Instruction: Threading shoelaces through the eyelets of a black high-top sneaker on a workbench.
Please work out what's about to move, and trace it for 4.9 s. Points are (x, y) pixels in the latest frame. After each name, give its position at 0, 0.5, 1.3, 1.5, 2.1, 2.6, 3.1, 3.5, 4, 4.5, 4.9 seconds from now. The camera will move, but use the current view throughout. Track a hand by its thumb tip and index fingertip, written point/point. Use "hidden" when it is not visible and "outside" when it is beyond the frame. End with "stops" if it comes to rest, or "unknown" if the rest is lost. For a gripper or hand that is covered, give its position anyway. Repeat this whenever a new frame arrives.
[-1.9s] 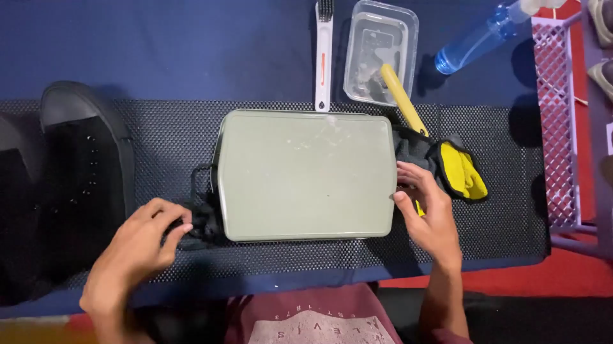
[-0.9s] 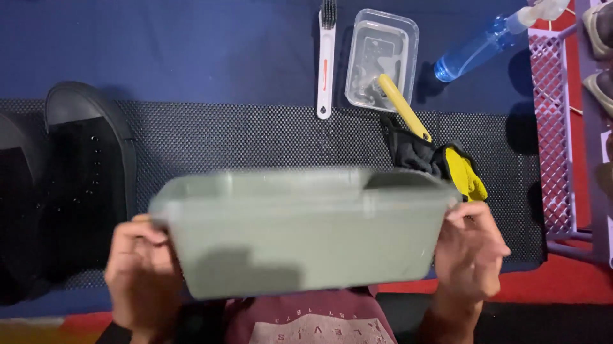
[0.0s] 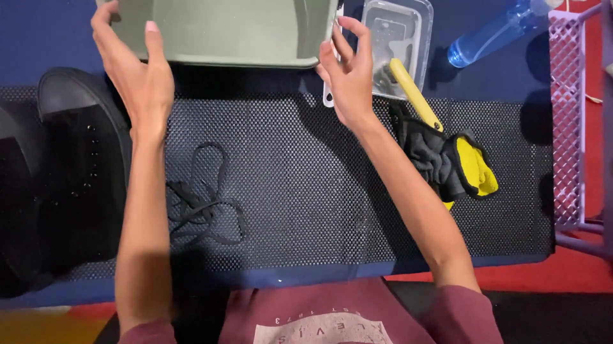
green plastic basin: (225, 27) (219, 47) stops
black high-top sneaker: (81, 164) (81, 164) (172, 187) (270, 173) (313, 174) (307, 176) stops
black shoelace: (201, 203) (201, 203) (329, 184) (494, 227) (369, 188) (354, 158) stops
left hand: (148, 28)/(121, 7) (54, 206)/(25, 203) (155, 236)/(166, 236) (263, 217)/(274, 225) (308, 205)/(285, 177) (271, 213)/(269, 214) (272, 211)/(273, 183) (303, 143)/(299, 138) (294, 126)/(294, 147) (298, 112)/(297, 124) (282, 72)/(280, 45)
right hand: (325, 41)/(336, 28) (292, 179)/(288, 161) (361, 189)/(359, 179) (532, 228)/(544, 234) (384, 197)/(387, 187) (346, 196)/(345, 157) (354, 194)/(339, 192) (347, 195)/(330, 196) (352, 193)/(335, 197) (348, 194)/(330, 198) (346, 197)/(328, 195)

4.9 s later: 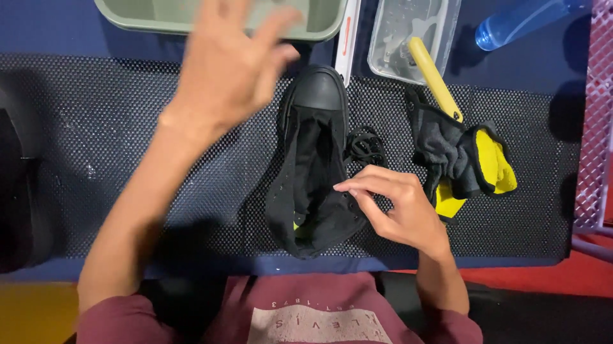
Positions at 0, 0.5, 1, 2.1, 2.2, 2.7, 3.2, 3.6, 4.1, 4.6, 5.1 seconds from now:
black high-top sneaker: (314, 165) (317, 169) (315, 166) (313, 165) (313, 166) (301, 165) (277, 170) (281, 170) stops
left hand: (291, 47)/(291, 14) (315, 121)/(318, 116) (322, 89)/(328, 65) (267, 102)/(307, 87) (293, 108)/(321, 95) (312, 111)/(300, 60) (293, 107)/(296, 65) (297, 106)/(301, 67) stops
right hand: (355, 190)/(335, 187) (358, 187)/(342, 190) (357, 191)/(339, 187) (357, 199)/(335, 173) (357, 237)/(323, 189) (301, 260)/(292, 205) (350, 216)/(337, 202) (321, 203)/(330, 136) (318, 217)/(311, 159) (320, 195)/(323, 139) (286, 284)/(275, 230)

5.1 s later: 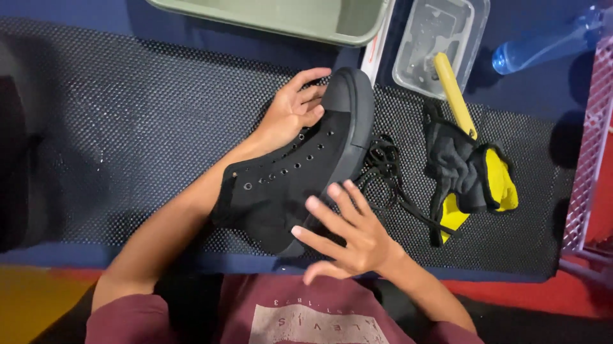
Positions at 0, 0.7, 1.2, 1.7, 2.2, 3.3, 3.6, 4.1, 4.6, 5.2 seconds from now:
black high-top sneaker: (305, 170) (343, 181) (377, 186) (388, 184) (382, 184) (340, 178) (338, 178) (329, 173) stops
black shoelace: (383, 167) (383, 167) (383, 167) (383, 167) (383, 167) (382, 152) (387, 152) (382, 155) (394, 164) (382, 167)
left hand: (327, 107)/(329, 72) (344, 121)/(328, 73) (394, 114)/(354, 85) (408, 104)/(382, 80) (387, 103)/(363, 78) (327, 183)/(290, 181) (326, 199)/(326, 187) (312, 215)/(313, 192) (319, 189)/(311, 199) (313, 189)/(305, 201)
right hand: (302, 285)/(296, 230) (356, 246)/(375, 189) (418, 197)/(405, 195) (416, 193)/(408, 190) (410, 198)/(407, 197) (368, 182)/(365, 171) (402, 164)/(394, 174) (399, 187)/(393, 193) (398, 186)/(397, 192) (383, 171)/(391, 178)

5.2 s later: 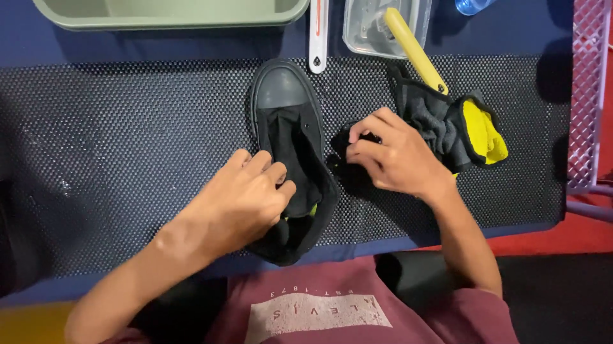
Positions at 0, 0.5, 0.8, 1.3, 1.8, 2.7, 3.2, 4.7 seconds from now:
black high-top sneaker: (292, 164) (295, 166) (293, 191) stops
black shoelace: (349, 146) (386, 138) (374, 138) (365, 139) (354, 143) (361, 138) (364, 140) (390, 137)
left hand: (273, 185)/(268, 199) (268, 242)/(274, 213) (358, 151)/(359, 125) (346, 136)/(349, 138) (335, 146)/(335, 133) (258, 113)/(258, 109) (102, 151)/(135, 108) (342, 112)/(354, 107)
right hand: (347, 150)/(358, 156) (417, 120)/(418, 125) (384, 128)/(385, 135) (376, 131)/(375, 137) (366, 137)/(367, 143) (373, 131)/(374, 136) (384, 119)/(386, 124) (422, 128)/(424, 128)

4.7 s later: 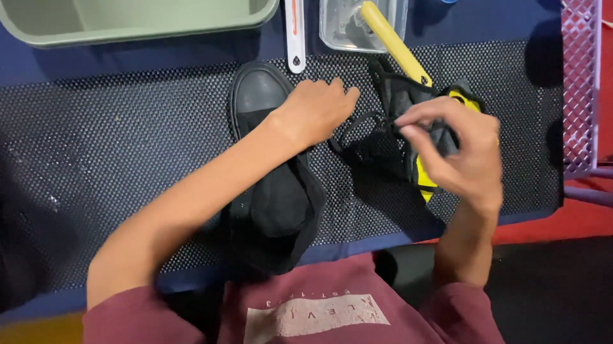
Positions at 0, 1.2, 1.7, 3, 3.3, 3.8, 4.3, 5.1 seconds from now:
black shoelace: (375, 134) (350, 164) (380, 139) (393, 133) (252, 134) (245, 128) (364, 131) (354, 130)
left hand: (327, 111)/(339, 105) (271, 129)/(265, 119) (281, 129)/(262, 131) (253, 129)/(237, 138) (172, 107)/(167, 118) (230, 133)/(230, 127) (246, 161)/(236, 156) (246, 159)/(238, 140)
right hand: (402, 124)/(403, 123) (301, 126)/(294, 121) (302, 119)/(300, 121) (275, 151)/(257, 101) (253, 144)/(241, 111) (254, 117)/(245, 121) (257, 123)/(261, 126) (259, 121)/(260, 127)

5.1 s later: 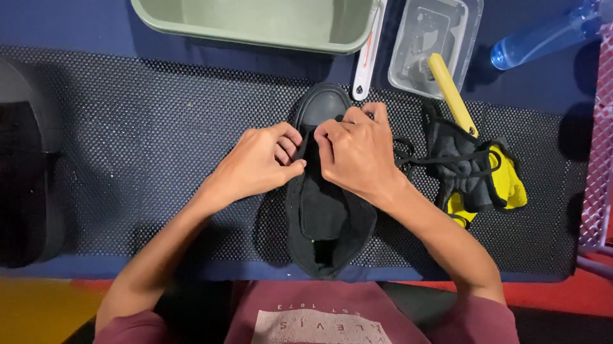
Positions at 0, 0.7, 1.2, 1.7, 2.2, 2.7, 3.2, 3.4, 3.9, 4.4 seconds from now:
black shoelace: (412, 161) (294, 135) (328, 143) (364, 152) (363, 154) (350, 152) (326, 144) (326, 145) (329, 145) (342, 146)
left hand: (306, 166)/(298, 147) (230, 91)/(237, 98) (130, 101)/(129, 54) (350, 165)/(347, 139) (313, 140)/(307, 140) (296, 157)/(298, 145) (55, 102)/(63, 104) (226, 114)/(213, 74) (291, 136)/(290, 142) (268, 139)/(263, 127)
right hand: (324, 134)/(323, 139) (348, 128)/(345, 111) (390, 158)/(395, 153) (375, 152)/(369, 161) (400, 165)/(414, 163) (399, 145)/(410, 164) (415, 149)/(406, 159) (406, 156)/(396, 160) (424, 152)/(425, 154) (493, 144)/(489, 136)

